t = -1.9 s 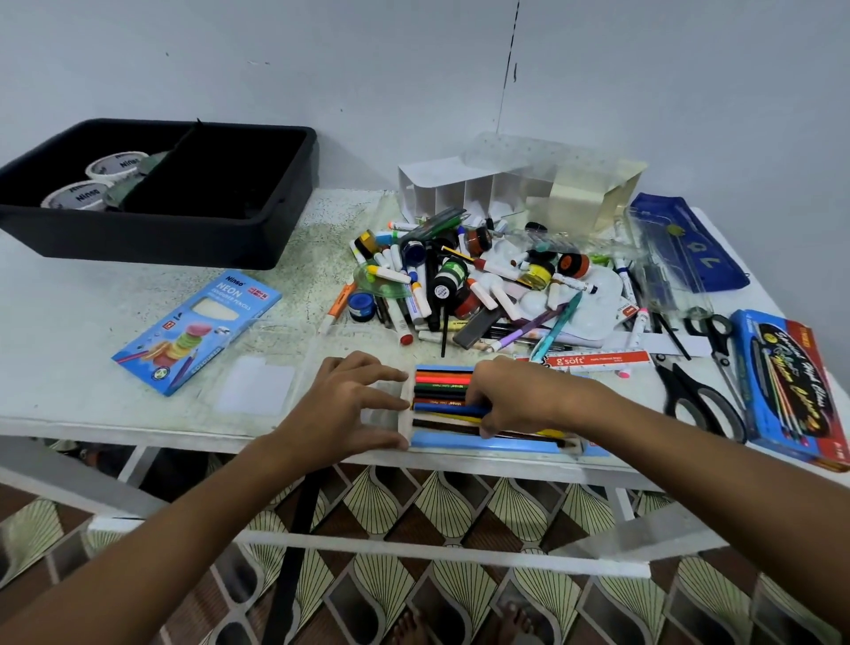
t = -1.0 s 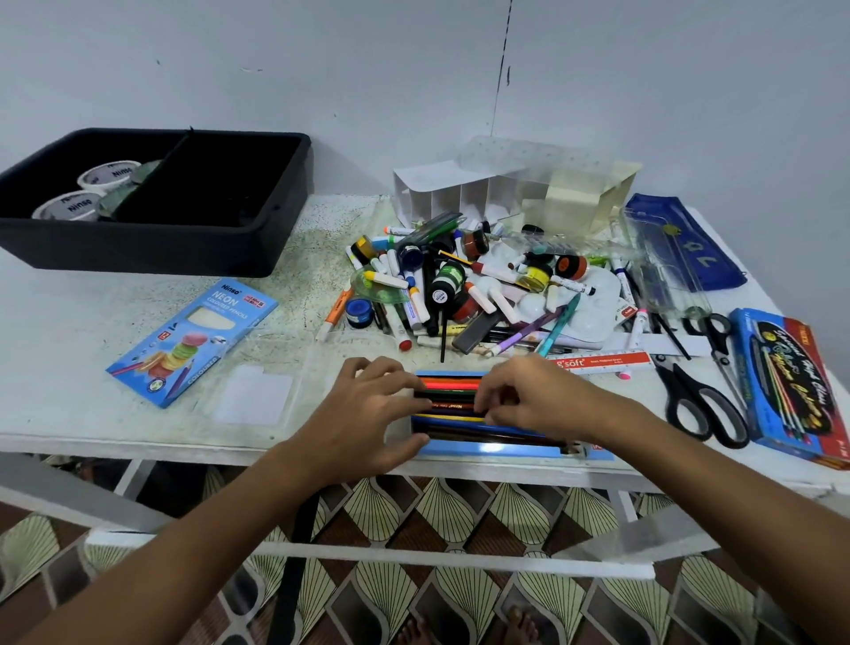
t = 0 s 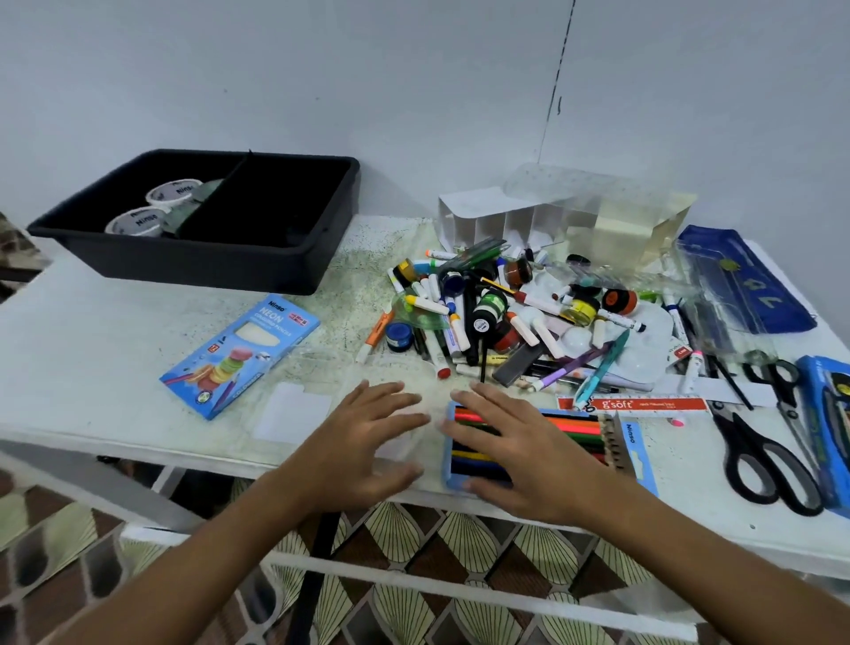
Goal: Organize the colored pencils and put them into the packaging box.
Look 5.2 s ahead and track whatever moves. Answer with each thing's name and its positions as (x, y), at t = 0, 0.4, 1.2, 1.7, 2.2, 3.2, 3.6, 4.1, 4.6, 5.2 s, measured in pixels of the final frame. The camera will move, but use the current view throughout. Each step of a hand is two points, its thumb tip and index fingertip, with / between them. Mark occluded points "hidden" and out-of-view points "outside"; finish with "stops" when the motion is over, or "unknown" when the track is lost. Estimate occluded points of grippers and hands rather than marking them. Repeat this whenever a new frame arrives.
blue tray of colored pencils: (538, 448) (541, 448) (537, 448) (540, 443) (539, 444) (533, 437) (527, 438) (523, 438) (511, 451) (500, 435)
light blue Ninso Neon pencil box: (243, 355) (243, 355) (216, 360) (215, 355) (321, 396) (335, 430) (353, 427) (366, 428) (360, 429) (374, 420)
left hand: (422, 464)/(430, 415) (365, 411)/(366, 372) (243, 381)/(235, 340) (234, 391)/(238, 324) (327, 430)/(368, 343) (342, 468)/(408, 353) (352, 469)/(420, 361) (366, 465)/(430, 372) (362, 465)/(428, 378) (372, 460)/(439, 370)
right hand: (463, 477)/(442, 418) (456, 487)/(436, 428) (467, 488)/(437, 429) (469, 491)/(449, 441) (473, 490)/(448, 438) (471, 475)/(456, 422) (464, 476)/(449, 422) (458, 479)/(452, 422) (458, 501)/(461, 403) (456, 487)/(446, 369)

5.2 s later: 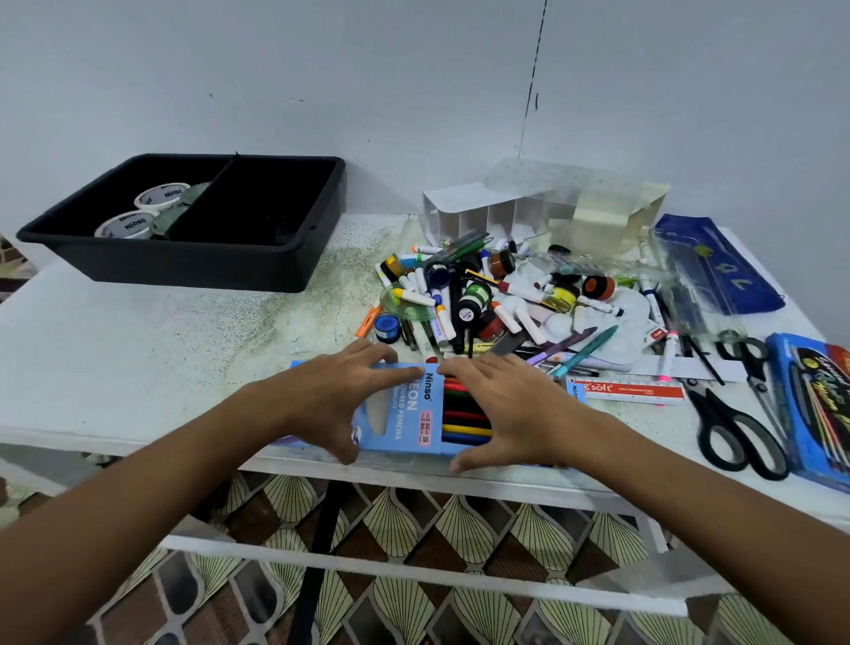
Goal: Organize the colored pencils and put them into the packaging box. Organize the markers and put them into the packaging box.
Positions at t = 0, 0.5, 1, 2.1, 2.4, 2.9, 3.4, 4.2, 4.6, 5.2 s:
blue tray of colored pencils: (485, 415) (458, 392) (439, 371) (385, 364) (377, 362) hidden hidden hidden hidden hidden
light blue Ninso Neon pencil box: (364, 406) (360, 388) (352, 377) (374, 364) (368, 363) (343, 286) (239, 197) (254, 235) stops
left hand: (364, 445)/(426, 357) (360, 425)/(418, 337) (354, 414)/(409, 323) (365, 406)/(412, 311) (363, 404)/(405, 309) (359, 317)/(329, 227) (219, 203)/(212, 151) (171, 253)/(197, 210) (171, 251)/(196, 209) (172, 238)/(197, 211)
right hand: (444, 466)/(432, 355) (451, 455)/(427, 328) (435, 398)/(435, 302) (448, 354)/(441, 329) (436, 353)/(426, 336) (372, 278)/(383, 239) (256, 167)/(261, 141) (249, 234)/(274, 203) (237, 262)/(255, 233) (210, 232)/(233, 238)

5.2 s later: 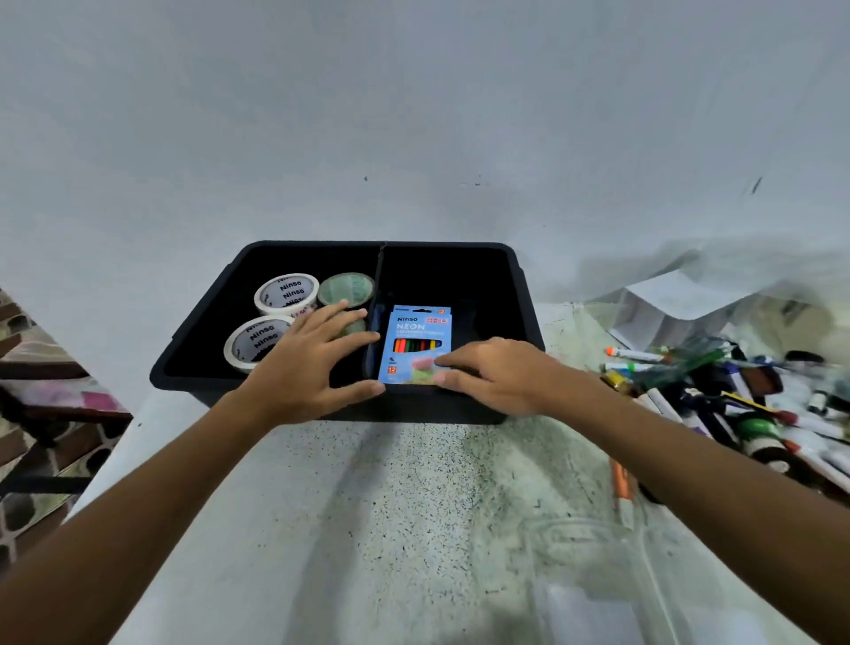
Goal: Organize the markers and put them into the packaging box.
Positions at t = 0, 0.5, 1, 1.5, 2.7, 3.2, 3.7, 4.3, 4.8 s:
clear hinged plastic case with white labels: (657, 592) (657, 592) (643, 630) (584, 559) stops
left hand: (382, 381)/(378, 329) (434, 407)/(420, 355) outside/(630, 533) (618, 606)/(595, 481) outside outside outside/(835, 572) outside (813, 488)/(814, 465)
right hand: (433, 372)/(428, 364) (536, 438)/(510, 387) outside/(658, 563) (650, 584)/(601, 514) outside outside outside outside outside

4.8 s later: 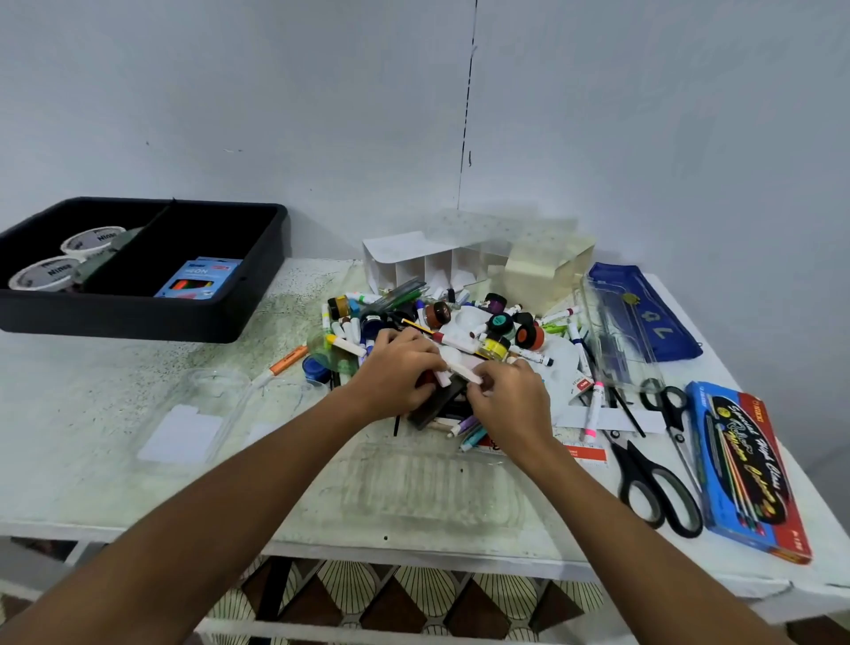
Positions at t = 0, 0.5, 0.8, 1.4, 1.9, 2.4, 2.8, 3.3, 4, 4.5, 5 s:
white crayon marker with orange-red tip: (440, 374) (434, 355) (384, 400) (362, 475) (365, 477) (366, 483) stops
white crayon marker with white tip: (464, 370) (483, 363) (424, 404) (378, 469) (378, 480) (380, 485) stops
white crayon marker with dark red tip: (458, 343) (458, 343) (458, 343) (458, 343) (458, 343) (458, 343) (458, 343) (461, 343) (461, 333) (423, 395) (395, 467)
white crayon marker with ochre tip: (510, 371) (510, 371) (510, 371) (510, 371) (510, 371) (510, 371) (510, 371) (512, 369) (521, 352) (470, 378) (425, 461)
left hand: (429, 387)/(439, 371) (445, 350)/(443, 347) (376, 385)/(390, 367) (363, 453)/(362, 441) (368, 467)/(369, 437) (369, 494)/(366, 459) (417, 421)/(420, 404) (454, 351)/(462, 333) (463, 328)/(465, 321) (427, 393)/(431, 371) (400, 453)/(399, 436)
right hand: (476, 378)/(474, 372) (490, 354)/(489, 351) (436, 381)/(432, 387) (378, 443)/(383, 438) (383, 450)/(382, 437) (377, 468)/(374, 455) (465, 418)/(455, 407) (518, 359)/(522, 352) (514, 357)/(522, 345) (482, 374)/(486, 365) (423, 438)/(435, 435)

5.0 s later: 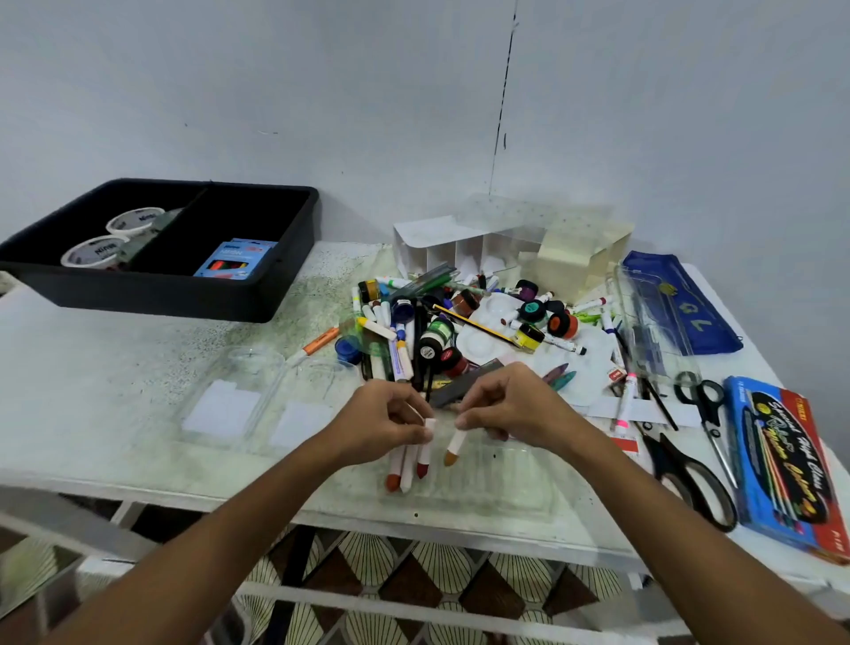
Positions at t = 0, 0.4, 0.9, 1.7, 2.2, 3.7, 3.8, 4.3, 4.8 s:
white crayon marker with dark red tip: (425, 448) (422, 461) (421, 464) (421, 474) (419, 467) stops
white crayon marker with ochre tip: (456, 444) (437, 459) (433, 465) stops
white crayon marker with lemon yellow tip: (377, 327) (377, 327) (377, 327) (377, 327) (377, 327) (364, 329) (359, 331) (352, 336) (432, 420)
white crayon marker with golden yellow tip: (404, 359) (404, 359) (404, 359) (404, 359) (404, 359) (395, 344) (398, 344) (403, 322) (466, 421)
left hand: (432, 435)/(430, 419) (430, 441)/(428, 428) (422, 483)/(426, 442) (420, 504)/(428, 454) (387, 433)/(391, 410) (350, 325)/(360, 323) (344, 329)/(352, 327) (348, 343)/(349, 316) (431, 404)/(423, 401)
right hand: (454, 421)/(466, 419) (434, 429)/(436, 427) (435, 435)/(432, 429) (434, 450)/(432, 439) (433, 411)/(426, 408) (401, 342)/(388, 329) (394, 356)/(391, 332) (414, 328)/(405, 315) (472, 409)/(474, 390)

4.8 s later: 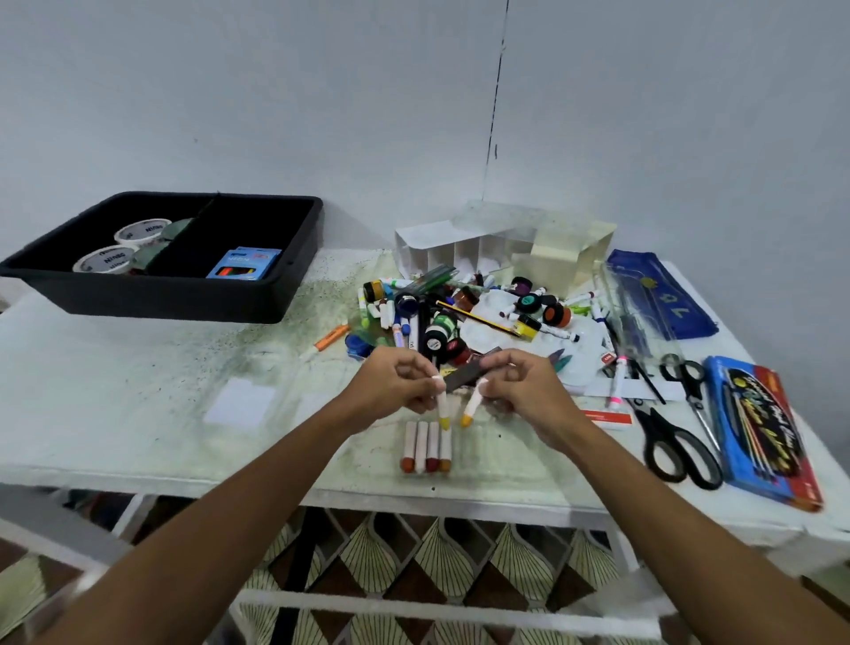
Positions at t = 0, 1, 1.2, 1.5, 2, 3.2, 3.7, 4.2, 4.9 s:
white crayon marker with lemon yellow tip: (442, 403) (457, 451) (457, 452) (456, 454) (456, 442) stops
white crayon marker with golden yellow tip: (474, 403) (467, 449) (467, 451) (468, 453) (468, 443) stops
yellow paint jar with black lid: (527, 327) (527, 327) (527, 327) (527, 327) (527, 327) (536, 341) (544, 340) stops
left hand: (443, 385)/(434, 384) (461, 474)/(456, 441) (458, 478)/(456, 441) (458, 479)/(456, 440) (458, 395)/(455, 380) (487, 330)/(483, 325) (410, 322)/(402, 298) (376, 320)/(370, 296) (387, 322)/(383, 299)
right hand: (480, 390)/(481, 372) (465, 435)/(467, 414) (464, 441)/(466, 422) (462, 442)/(465, 422) (480, 380)/(476, 380) (536, 322)/(530, 319) (457, 320)/(444, 309) (420, 299)/(412, 290) (388, 313)/(382, 293)

